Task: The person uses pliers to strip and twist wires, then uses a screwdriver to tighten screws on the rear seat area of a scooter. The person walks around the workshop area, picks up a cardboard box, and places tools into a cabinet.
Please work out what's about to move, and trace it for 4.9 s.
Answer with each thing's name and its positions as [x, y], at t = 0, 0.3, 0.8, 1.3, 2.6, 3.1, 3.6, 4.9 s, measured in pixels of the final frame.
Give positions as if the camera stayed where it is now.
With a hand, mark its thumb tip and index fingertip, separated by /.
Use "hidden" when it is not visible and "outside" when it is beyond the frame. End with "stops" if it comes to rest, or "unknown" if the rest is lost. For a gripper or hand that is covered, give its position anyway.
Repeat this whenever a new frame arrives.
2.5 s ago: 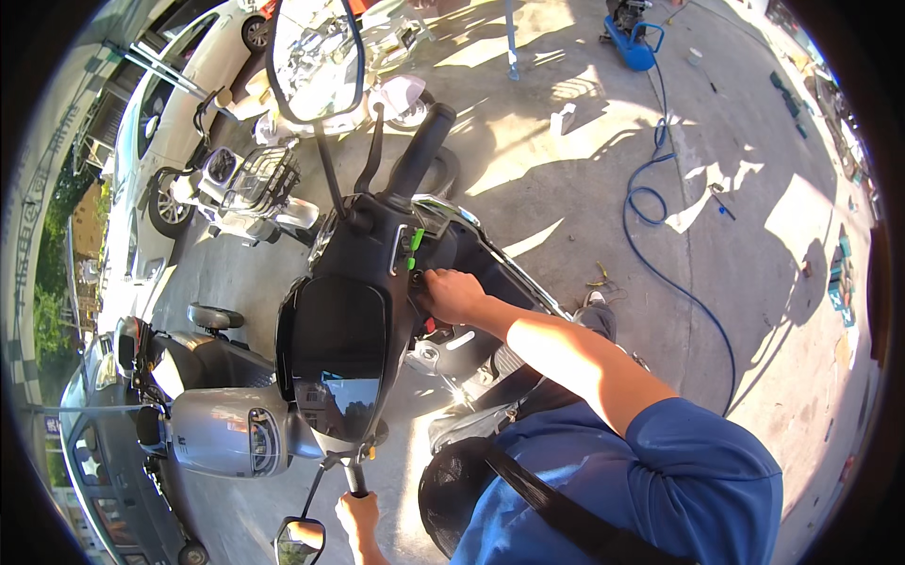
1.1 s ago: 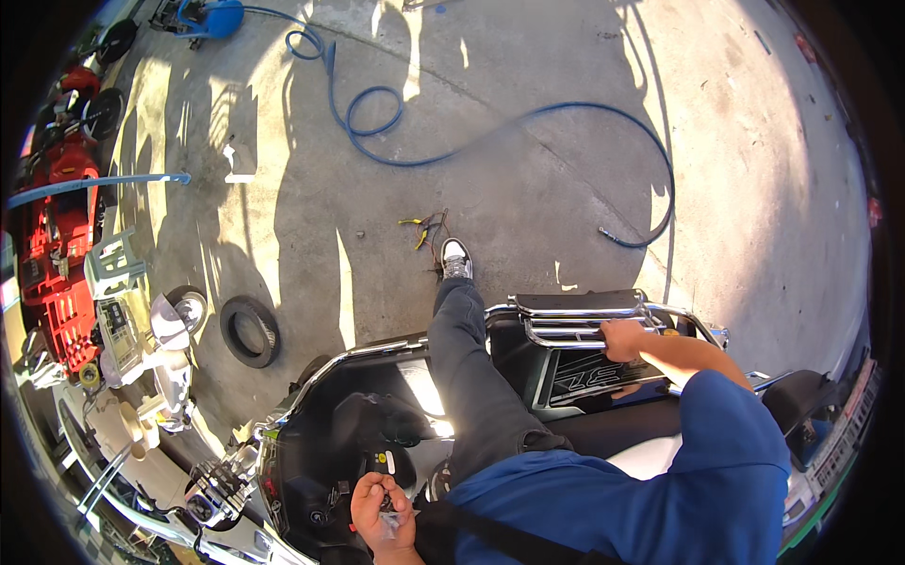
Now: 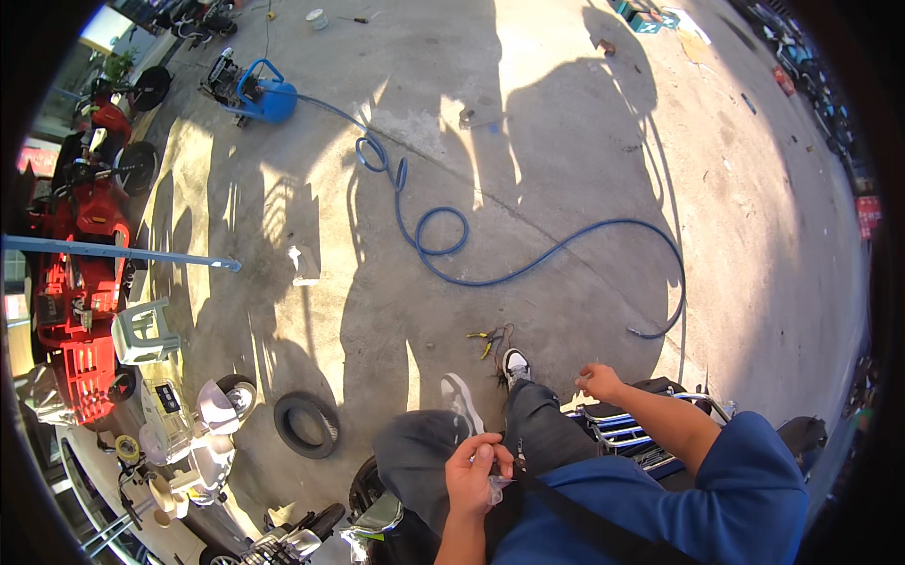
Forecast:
yellow-handled needle-nose pliers: [482, 335] [482, 335] [475, 341] [486, 354] [388, 521] [354, 540] [359, 533] [304, 494]
keys with small clear plastic bag: [493, 484] [474, 438] [438, 431] [399, 423] [322, 530] [309, 549] [312, 546] [278, 526]
left hand: [486, 447]/[497, 436] [487, 413]/[495, 410] [415, 421]/[422, 422] [398, 408]/[404, 400] [312, 489]/[336, 481] [311, 513]/[330, 511] [314, 511]/[334, 506] [267, 476]/[279, 481]
right hand: [576, 384]/[581, 378] [521, 357]/[524, 358] [479, 338]/[484, 338] [488, 347]/[488, 346] [417, 510]/[429, 526] [401, 535]/[415, 538] [409, 527]/[419, 533] [356, 479]/[325, 471]

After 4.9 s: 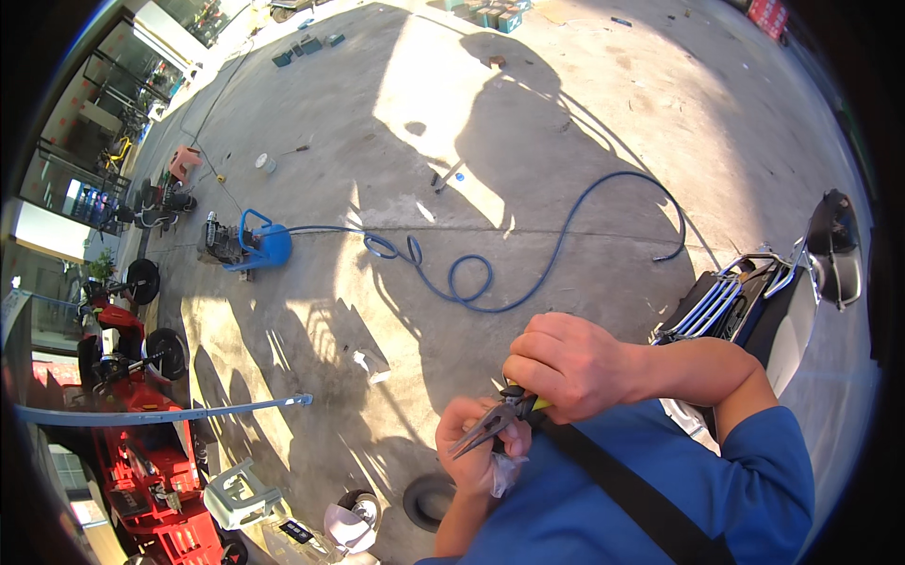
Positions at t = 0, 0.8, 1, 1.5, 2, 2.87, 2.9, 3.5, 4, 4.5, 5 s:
yellow-handled needle-nose pliers: [512, 407] [496, 426] [504, 427] [511, 421] [484, 377] [490, 401] [490, 402] [492, 409] [499, 395] [499, 427] [502, 440]
keys with small clear plastic bag: [502, 465] [491, 492] [496, 493] [509, 484] [488, 441] [492, 464] [492, 464] [494, 468] [495, 471] [499, 480] [504, 481]
left hand: [476, 416]/[486, 420] [455, 437]/[474, 445] [464, 440]/[479, 447] [483, 433]/[492, 432] [448, 397]/[465, 397] [461, 413]/[472, 420] [463, 413]/[475, 421] [464, 416]/[478, 424] [444, 427]/[474, 429] [461, 454]/[472, 440] [470, 467]/[475, 449]
right hand: [538, 388]/[519, 370] [515, 402]/[522, 386] [523, 407]/[531, 388] [527, 394]/[511, 378] [503, 371]/[494, 360] [510, 387]/[516, 369] [511, 387]/[517, 370] [511, 387]/[503, 371] [511, 396]/[509, 376] [530, 418]/[531, 396] [535, 430]/[536, 404]

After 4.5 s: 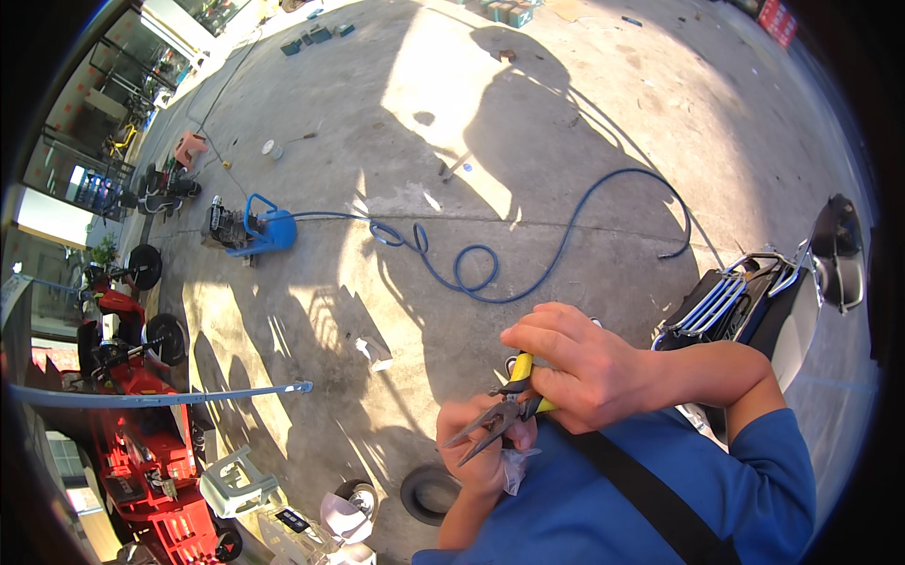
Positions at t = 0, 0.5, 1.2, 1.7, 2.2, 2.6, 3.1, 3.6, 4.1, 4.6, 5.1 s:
yellow-handled needle-nose pliers: [513, 405] [517, 418] [516, 408] [515, 406] [514, 387] [518, 404] [524, 409] [519, 404] [521, 358] [518, 408] [522, 410]
keys with small clear plastic bag: [513, 460] [520, 461] [520, 452] [514, 447] [516, 443] [520, 448] [519, 451] [520, 445] [513, 441] [519, 452] [517, 456]
left hand: [474, 432]/[486, 418] [484, 445]/[489, 426] [490, 429]/[494, 410] [498, 422]/[497, 410] [506, 418]/[491, 409] [523, 419]/[498, 407] [525, 421]/[505, 413] [523, 417]/[513, 411] [516, 416]/[497, 410] [538, 427]/[507, 406] [537, 434]/[508, 417]
right hand: [544, 397]/[547, 373] [550, 408]/[553, 380] [544, 389]/[521, 358] [532, 396]/[516, 368] [536, 392]/[540, 367] [552, 391]/[547, 366] [560, 391]/[554, 370] [546, 386]/[525, 363] [537, 378]/[535, 348] [561, 392]/[557, 369] [573, 393]/[574, 378]

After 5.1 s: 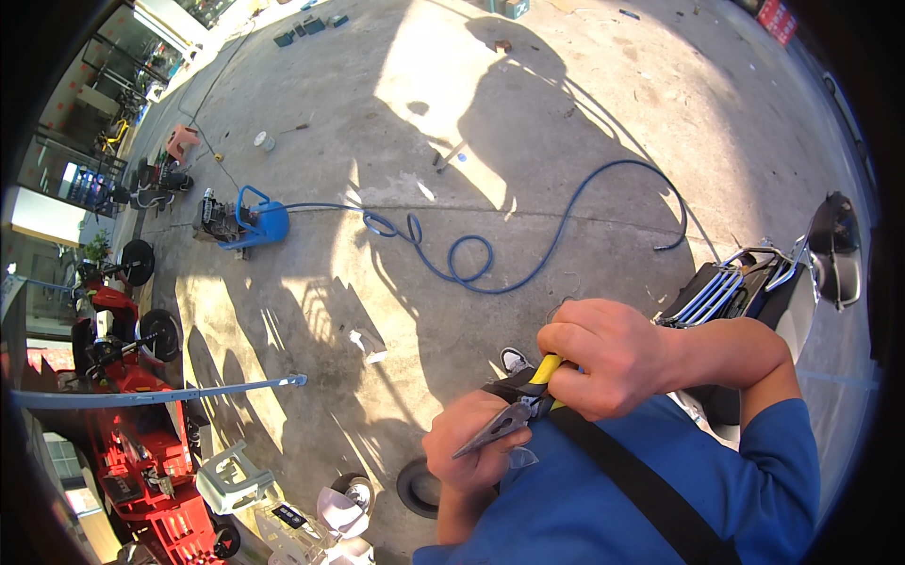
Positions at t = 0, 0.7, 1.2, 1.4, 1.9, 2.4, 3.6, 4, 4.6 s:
yellow-handled needle-nose pliers: [523, 405] [520, 401] [521, 401] [521, 399] [522, 402] [528, 375] [518, 395] [512, 366] [517, 384]
keys with small clear plastic bag: [519, 453] [518, 450] [516, 452] [518, 449] [525, 446] [521, 442] [523, 438] [514, 420] [517, 451]
left hand: [539, 430]/[510, 413] [527, 414]/[514, 402] [530, 420]/[517, 403] [531, 415]/[513, 402] [506, 406]/[502, 403] [513, 407]/[490, 402] [497, 401]/[500, 392] [498, 383]/[488, 370] [473, 419]/[507, 393]
right hand: [575, 388]/[576, 372] [561, 382]/[563, 357] [570, 380]/[573, 354] [568, 378]/[575, 355] [548, 375]/[531, 350] [552, 371]/[561, 347] [551, 370]/[528, 349] [536, 361]/[529, 341] [552, 372]/[554, 348]

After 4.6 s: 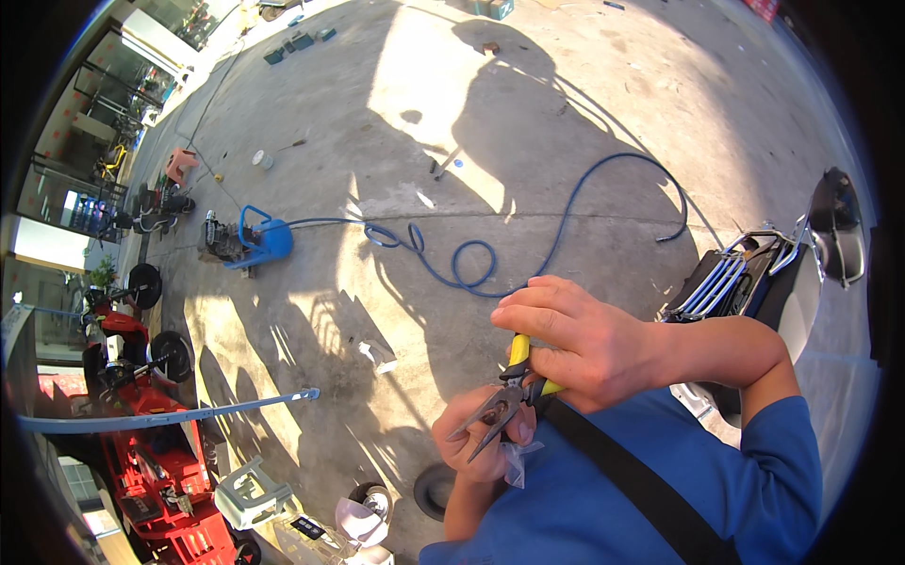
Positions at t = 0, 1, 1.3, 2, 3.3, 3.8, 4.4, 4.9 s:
yellow-handled needle-nose pliers: [513, 390] [517, 404] [522, 403] [506, 385] [508, 400] [509, 397] [506, 394] [491, 368]
keys with small clear plastic bag: [515, 455] [513, 458] [517, 455] [510, 438] [510, 447] [507, 443] [508, 436] [490, 420]
left hand: [470, 426]/[503, 399] [488, 426]/[509, 422] [482, 428]/[514, 405] [471, 407]/[500, 393] [483, 423]/[498, 395] [488, 411]/[494, 394] [485, 403]/[489, 394] [464, 385]/[468, 370]
right hand: [547, 377]/[547, 353] [554, 386]/[556, 358] [557, 385]/[559, 360] [534, 363]/[524, 343] [550, 389]/[547, 361] [551, 377]/[556, 352] [533, 366]/[516, 341] [517, 358]/[504, 338]

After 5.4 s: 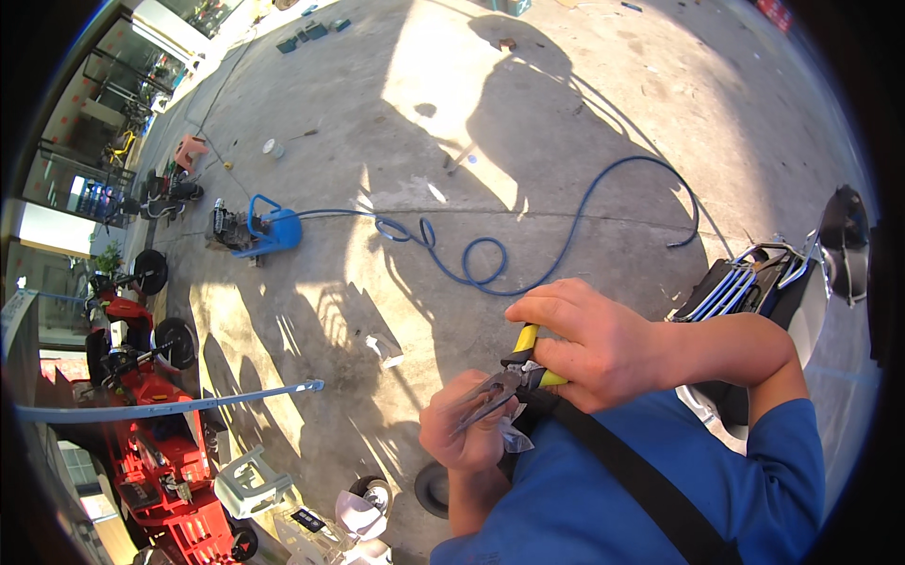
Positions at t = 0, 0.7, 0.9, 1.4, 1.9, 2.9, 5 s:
yellow-handled needle-nose pliers: [515, 376] [519, 390] [523, 392] [517, 388] [494, 387] [583, 324] [538, 347]
keys with small clear plastic bag: [513, 435] [520, 438] [521, 438] [521, 429] [499, 427] [566, 355] [532, 399]
left hand: [499, 402]/[481, 386] [490, 399]/[486, 391] [494, 399]/[488, 391] [500, 400]/[484, 388] [466, 391]/[462, 382] [572, 325]/[572, 326] [520, 355]/[531, 342]
right hand: [548, 378]/[549, 352] [559, 368]/[566, 347] [567, 374]/[567, 352] [550, 368]/[526, 342] [514, 377]/[507, 356] [586, 347]/[584, 324] [568, 348]/[570, 326]

